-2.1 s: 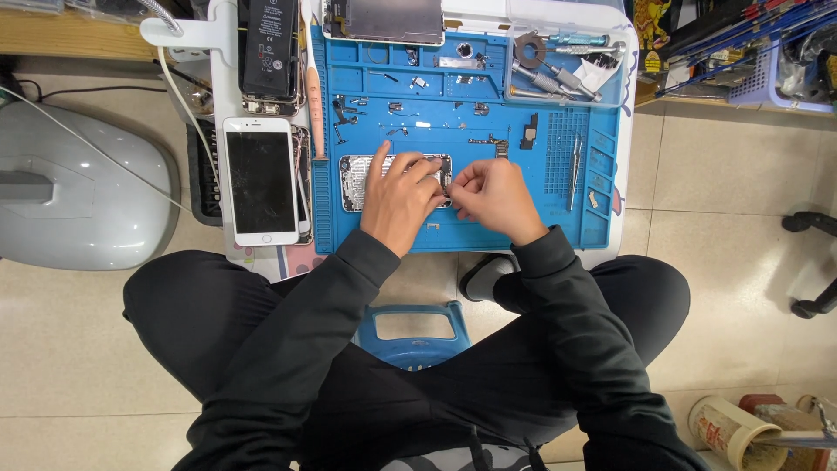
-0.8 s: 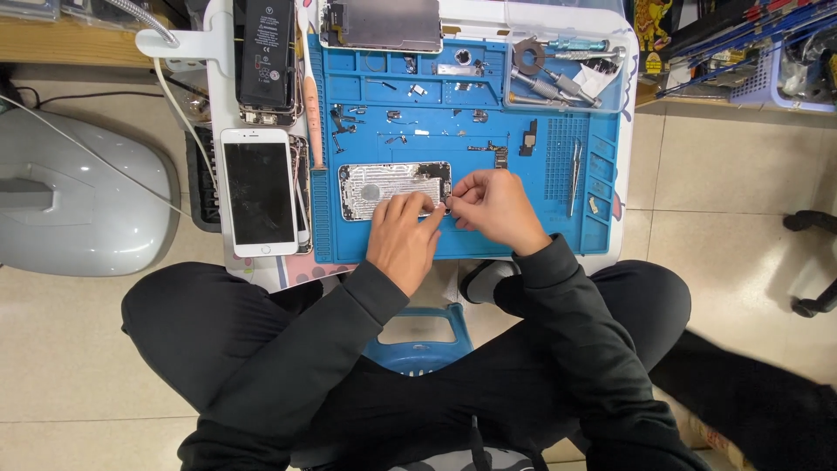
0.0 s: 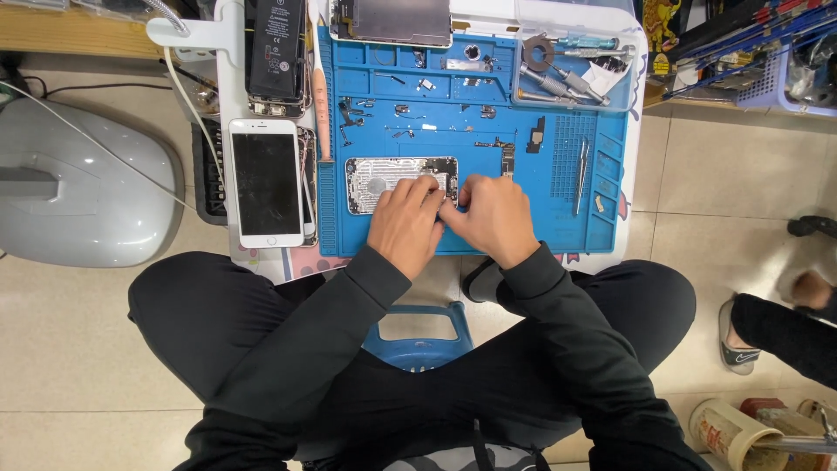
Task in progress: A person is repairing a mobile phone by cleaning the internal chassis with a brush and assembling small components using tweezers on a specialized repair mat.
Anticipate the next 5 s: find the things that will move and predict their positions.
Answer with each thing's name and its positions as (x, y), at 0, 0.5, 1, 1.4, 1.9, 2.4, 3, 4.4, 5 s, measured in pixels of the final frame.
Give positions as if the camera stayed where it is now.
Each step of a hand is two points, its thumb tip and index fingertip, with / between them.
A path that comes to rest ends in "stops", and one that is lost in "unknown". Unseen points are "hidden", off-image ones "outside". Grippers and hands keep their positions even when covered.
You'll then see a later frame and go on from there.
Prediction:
left hand: (438, 223)/(439, 196) (441, 223)/(443, 193) (445, 230)/(445, 194) (448, 235)/(446, 194) (452, 237)/(445, 193) (450, 226)/(444, 194) (452, 224)/(445, 192) (450, 220)/(446, 192) (447, 212)/(447, 195)
right hand: (449, 199)/(466, 211) (452, 191)/(466, 213) (460, 193)/(466, 211) (460, 185)/(465, 210) (460, 183)/(470, 213) (459, 185)/(452, 168) (455, 184)/(452, 171) (468, 195)/(463, 182) (463, 192)/(463, 184)

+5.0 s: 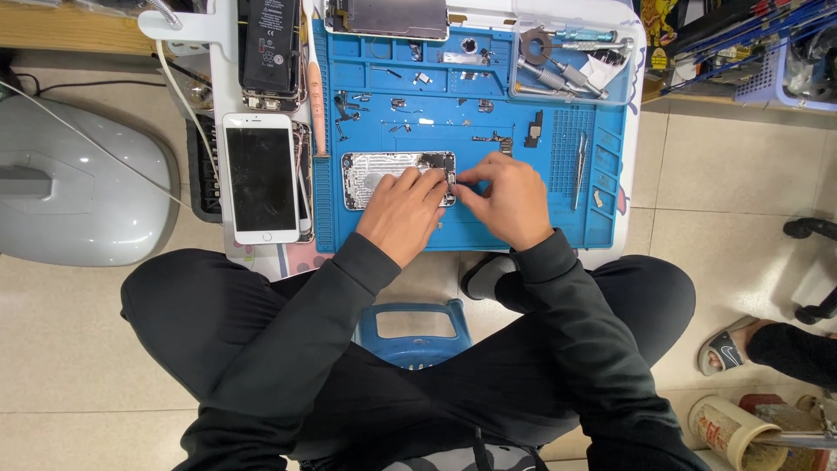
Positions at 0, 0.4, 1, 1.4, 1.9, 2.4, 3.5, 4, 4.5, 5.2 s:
silver open phone chassis: (399, 181) (399, 181) (399, 181) (399, 181) (399, 181) (398, 182) (462, 225) (456, 235) stops
left hand: (445, 207)/(445, 190) (447, 208)/(447, 195) (444, 215)/(445, 205) (443, 210)/(444, 200) (420, 189)/(422, 162) (396, 155)/(400, 153) (473, 212)/(447, 147) (462, 214)/(444, 175) (442, 189)/(447, 172) (443, 188)/(442, 171)
right hand: (461, 187)/(460, 178) (460, 185)/(460, 179) (469, 189)/(460, 182) (464, 197)/(464, 190) (447, 195)/(463, 197) (447, 192)/(464, 197) (481, 173)/(473, 153) (479, 185)/(465, 170) stops

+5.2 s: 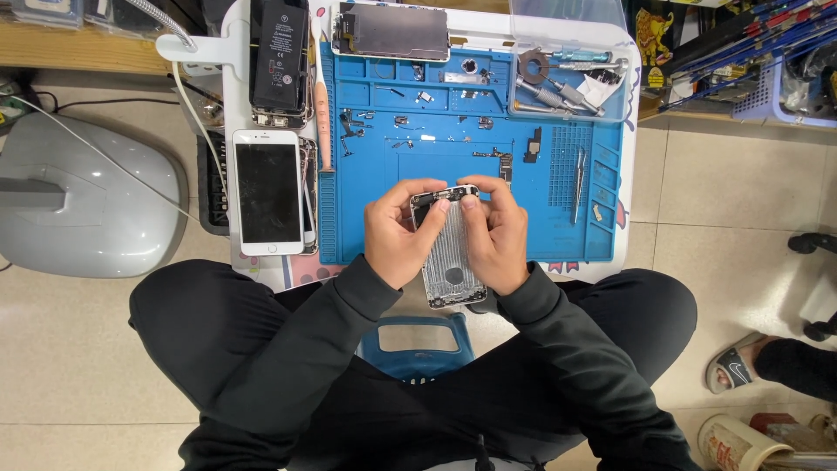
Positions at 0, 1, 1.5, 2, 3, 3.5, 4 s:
left hand: (442, 201)/(442, 185) (447, 203)/(444, 188) (437, 199)/(448, 184) (436, 202)/(445, 187) (449, 211)/(456, 197) stops

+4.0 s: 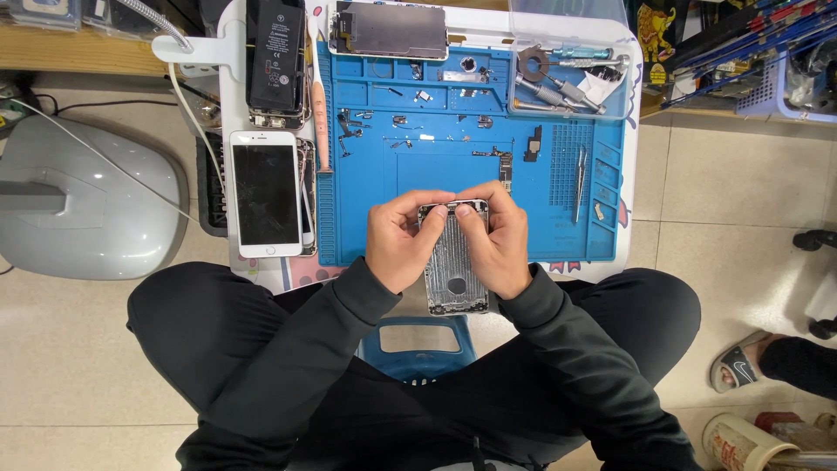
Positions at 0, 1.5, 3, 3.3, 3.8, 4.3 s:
silver open phone chassis: (454, 258) (445, 254) (446, 191) (423, 186) (413, 191) (414, 191)
left hand: (443, 209)/(455, 196) (438, 206)/(444, 192) (464, 236)/(454, 165) (431, 218)/(445, 189) (425, 221)/(435, 210) (427, 225)/(436, 212)
right hand: (464, 201)/(456, 198) (471, 213)/(449, 204) (492, 185)/(485, 173) (476, 193)/(469, 189) (464, 206)/(474, 201) (468, 208)/(476, 203)

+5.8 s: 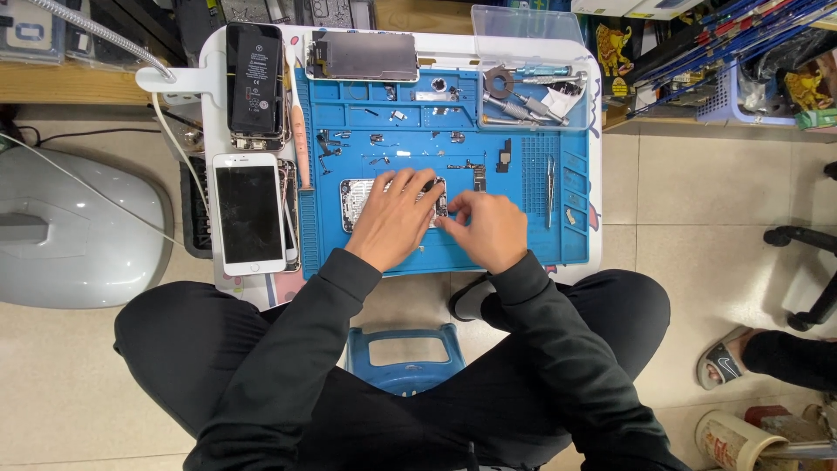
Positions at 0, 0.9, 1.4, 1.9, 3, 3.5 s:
left hand: (431, 209)/(440, 191) (430, 216)/(430, 199) (430, 217)/(430, 211) (430, 215)/(432, 208) (431, 220)/(435, 210) (426, 227)/(438, 215)
right hand: (443, 219)/(453, 211) (440, 219)/(440, 194) (440, 218)/(441, 197) (441, 219)/(443, 200) (442, 219)/(440, 203) (447, 212)/(445, 191)

